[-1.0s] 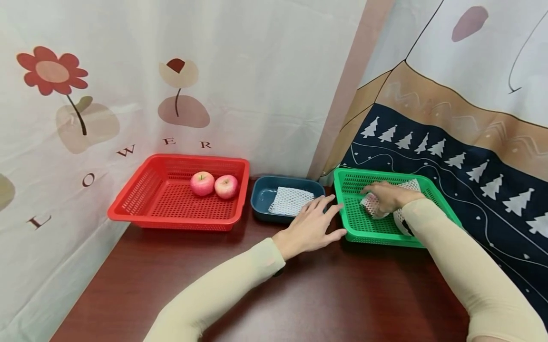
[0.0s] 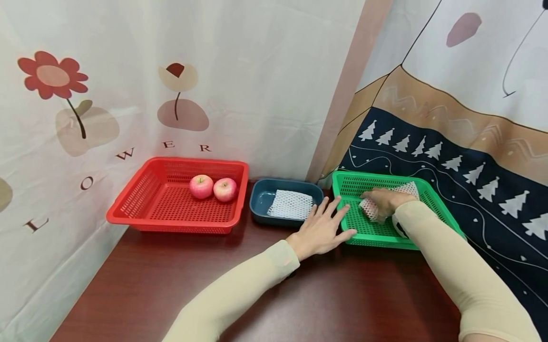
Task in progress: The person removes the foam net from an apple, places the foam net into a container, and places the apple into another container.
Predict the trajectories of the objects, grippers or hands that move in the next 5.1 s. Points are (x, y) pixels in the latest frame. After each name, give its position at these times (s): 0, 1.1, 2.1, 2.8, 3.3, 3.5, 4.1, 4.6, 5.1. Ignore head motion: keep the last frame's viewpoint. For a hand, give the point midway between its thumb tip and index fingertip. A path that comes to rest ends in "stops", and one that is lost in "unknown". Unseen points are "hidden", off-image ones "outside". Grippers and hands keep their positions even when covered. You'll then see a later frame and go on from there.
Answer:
red-yellow apple: (373, 208) (373, 209) (371, 209) (367, 207) (367, 206) (367, 205) (366, 204) (364, 202) (363, 200)
white foam net: (372, 208) (371, 209) (369, 209) (365, 207) (365, 206) (366, 205) (365, 204) (362, 202) (361, 200)
right hand: (364, 211) (366, 211) (362, 212) (356, 207) (355, 207) (357, 206) (355, 203) (352, 201) (351, 199)

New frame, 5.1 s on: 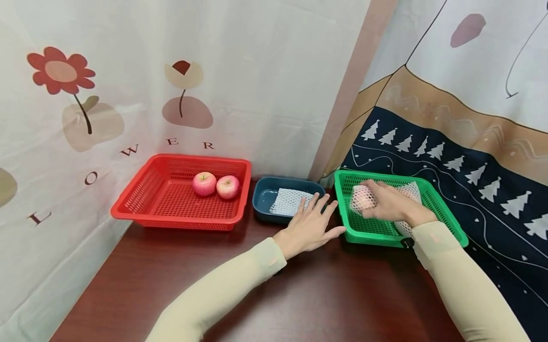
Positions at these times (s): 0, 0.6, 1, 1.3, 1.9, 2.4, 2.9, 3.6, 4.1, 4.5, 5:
red-yellow apple: (365, 199) (363, 197) (358, 196) (354, 196) (344, 202) (334, 210) (317, 224) (298, 239) (295, 243) stops
white foam net: (363, 199) (361, 197) (357, 196) (353, 196) (342, 202) (332, 210) (315, 224) (297, 239) (294, 243) stops
left hand: (334, 214) (328, 214) (321, 215) (314, 215) (304, 220) (294, 224) (283, 228) (272, 235) (269, 240) stops
right hand: (353, 198) (351, 197) (348, 195) (346, 194) (336, 200) (325, 208) (307, 222) (288, 239) (285, 243) stops

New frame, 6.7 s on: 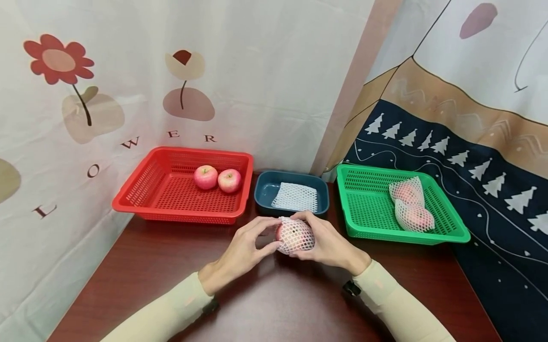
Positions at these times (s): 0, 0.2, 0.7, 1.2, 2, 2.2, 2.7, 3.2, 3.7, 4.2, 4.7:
red-yellow apple: (295, 236) (294, 236) (287, 240) (284, 241) (277, 239) (276, 239) (274, 237) (271, 235) (267, 232) (263, 227) (261, 222)
white foam net: (296, 236) (296, 236) (300, 239) (298, 240) (296, 238) (293, 238) (294, 238) (296, 237) (297, 235) (299, 232) (303, 218)
left hand: (274, 234) (276, 235) (285, 241) (285, 242) (279, 239) (279, 239) (276, 238) (272, 235) (267, 232) (264, 228) (262, 222)
right hand: (284, 237) (284, 237) (284, 237) (282, 236) (284, 240) (287, 240) (292, 239) (294, 234) (297, 229) (298, 225) (301, 216)

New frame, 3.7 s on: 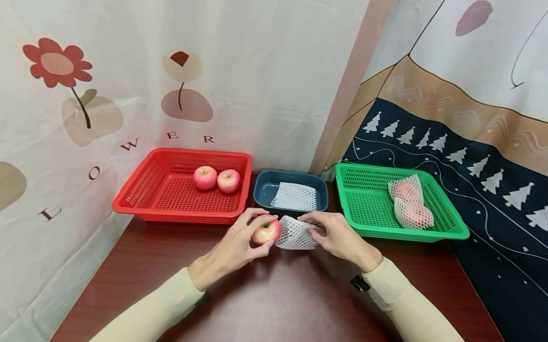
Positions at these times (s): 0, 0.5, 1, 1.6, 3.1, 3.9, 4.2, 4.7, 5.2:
red-yellow apple: (266, 231) (262, 227) (260, 221) (256, 214) (240, 195) (232, 189) (229, 188) (222, 186) (210, 187)
white foam net: (296, 234) (298, 231) (303, 218) (303, 200) (292, 189) (295, 190) stops
left hand: (267, 232) (263, 228) (261, 222) (256, 214) (241, 193) (232, 188) (229, 186) (221, 183) (209, 183)
right hand: (296, 228) (297, 224) (300, 215) (301, 196) (289, 178) (283, 196) (285, 194) (290, 192) (296, 191)

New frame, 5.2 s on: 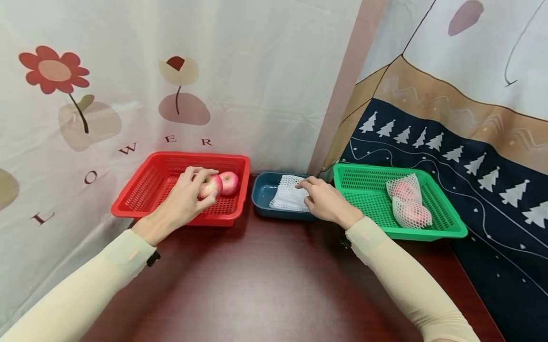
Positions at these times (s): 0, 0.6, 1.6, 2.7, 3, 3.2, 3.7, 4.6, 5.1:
red-yellow apple: (208, 189) (194, 184) (176, 171) (178, 176) (178, 180) (178, 181) (173, 188) stops
left hand: (206, 185) (191, 181) (174, 169) (176, 173) (177, 176) (176, 179) (175, 180) (189, 175) (212, 182)
right hand: (294, 192) (305, 193) (339, 194) (349, 193) (353, 192) (354, 191) (357, 191) (360, 188) (368, 186)

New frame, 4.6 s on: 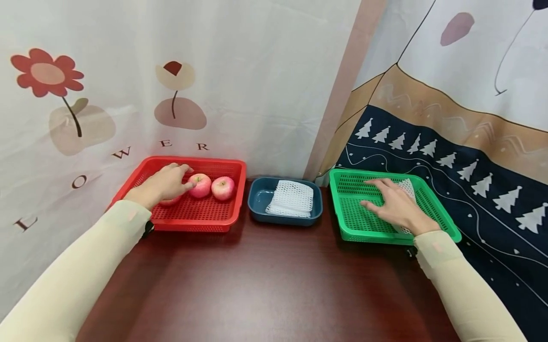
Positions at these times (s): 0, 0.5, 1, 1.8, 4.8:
left hand: (184, 179) (208, 186) (233, 196) (275, 215) (340, 216)
right hand: (356, 193) (364, 191) (373, 188) (379, 194) (397, 217)

